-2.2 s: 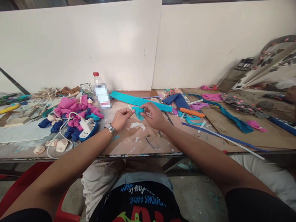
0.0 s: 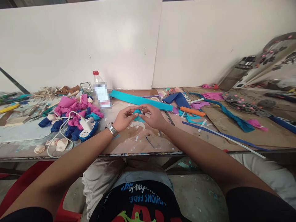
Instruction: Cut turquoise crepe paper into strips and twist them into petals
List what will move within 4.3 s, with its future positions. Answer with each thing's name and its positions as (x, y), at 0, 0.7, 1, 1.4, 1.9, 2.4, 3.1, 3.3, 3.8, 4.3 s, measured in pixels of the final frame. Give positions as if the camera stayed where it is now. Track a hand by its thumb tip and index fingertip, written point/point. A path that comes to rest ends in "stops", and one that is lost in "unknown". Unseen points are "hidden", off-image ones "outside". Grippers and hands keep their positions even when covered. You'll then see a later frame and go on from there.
left hand: (139, 114)/(140, 109) (138, 113)/(138, 110) (138, 113)/(138, 110) (137, 112)/(140, 110) (138, 113)/(140, 108) (135, 110)/(136, 109) (137, 113)/(135, 110) (139, 116)/(136, 115) (139, 115)/(137, 115) (137, 111)/(134, 112)
right hand: (140, 115)/(138, 109) (139, 114)/(141, 115) (138, 113)/(142, 116) (137, 114)/(144, 116) (136, 120)/(136, 112) (139, 114)/(139, 110) (140, 110)/(141, 109) stops

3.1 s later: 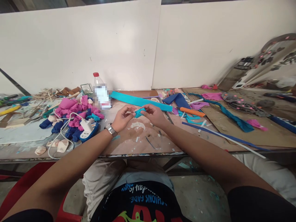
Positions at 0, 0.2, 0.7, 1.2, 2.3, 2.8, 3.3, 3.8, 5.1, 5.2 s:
left hand: (137, 113)/(135, 111) (139, 116)/(136, 116) (138, 115)/(137, 115) (137, 112)/(134, 113) (142, 119)/(141, 119) (141, 119)/(141, 120) (142, 121)/(140, 123) (141, 116)/(141, 120) (141, 117)/(141, 118) (141, 117)/(141, 118)
right hand: (140, 111)/(141, 110) (140, 112)/(141, 110) (140, 111)/(142, 110) (140, 111)/(141, 109) (138, 116)/(140, 114) (138, 115)/(144, 116) (138, 114)/(145, 115) (137, 116)/(143, 118) stops

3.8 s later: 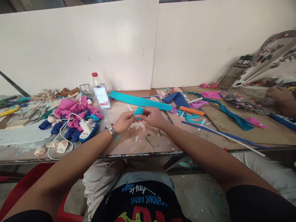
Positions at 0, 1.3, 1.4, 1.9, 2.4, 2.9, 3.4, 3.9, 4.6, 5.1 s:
right hand: (137, 116)/(143, 118) (139, 114)/(141, 117) (138, 115)/(141, 118) (141, 112)/(140, 113) (139, 115)/(137, 115) (139, 116)/(138, 117) (139, 116)/(139, 117) (140, 117)/(145, 115) (139, 118)/(138, 109) (139, 119)/(138, 111)

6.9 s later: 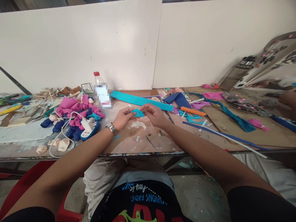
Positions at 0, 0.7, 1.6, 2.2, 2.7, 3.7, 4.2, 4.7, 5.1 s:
left hand: (138, 112)/(135, 111) (139, 114)/(137, 113) (141, 115)/(139, 115) (138, 113)/(137, 114) (140, 114)/(138, 115) (140, 114)/(138, 116) (141, 115)/(139, 117) (140, 114)/(138, 115) (140, 113)/(138, 115)
right hand: (145, 112)/(141, 110) (145, 117)/(137, 113) (139, 116)/(140, 113) (143, 118)/(138, 117) (140, 120)/(138, 121) (139, 119)/(139, 118) (138, 119)/(141, 115) (139, 116)/(140, 112) (139, 118)/(139, 112)

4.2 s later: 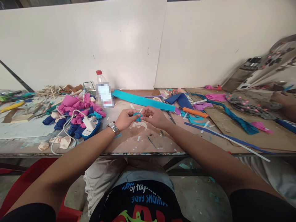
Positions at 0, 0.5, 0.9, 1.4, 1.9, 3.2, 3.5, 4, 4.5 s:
right hand: (140, 119)/(142, 115) (141, 116)/(141, 112) (141, 118)/(140, 112) (141, 116)/(142, 116) (142, 114)/(141, 113) (144, 115)/(137, 114) (144, 116)/(136, 116) (143, 115)/(139, 115) (142, 116)/(140, 115)

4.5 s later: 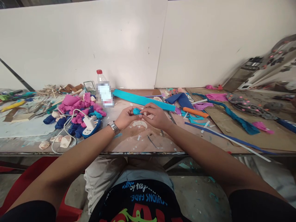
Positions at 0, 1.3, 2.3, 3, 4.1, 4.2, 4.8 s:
small turquoise crepe paper piece: (137, 112) (136, 113) (137, 112) (139, 110) (144, 112) (144, 113) (146, 112)

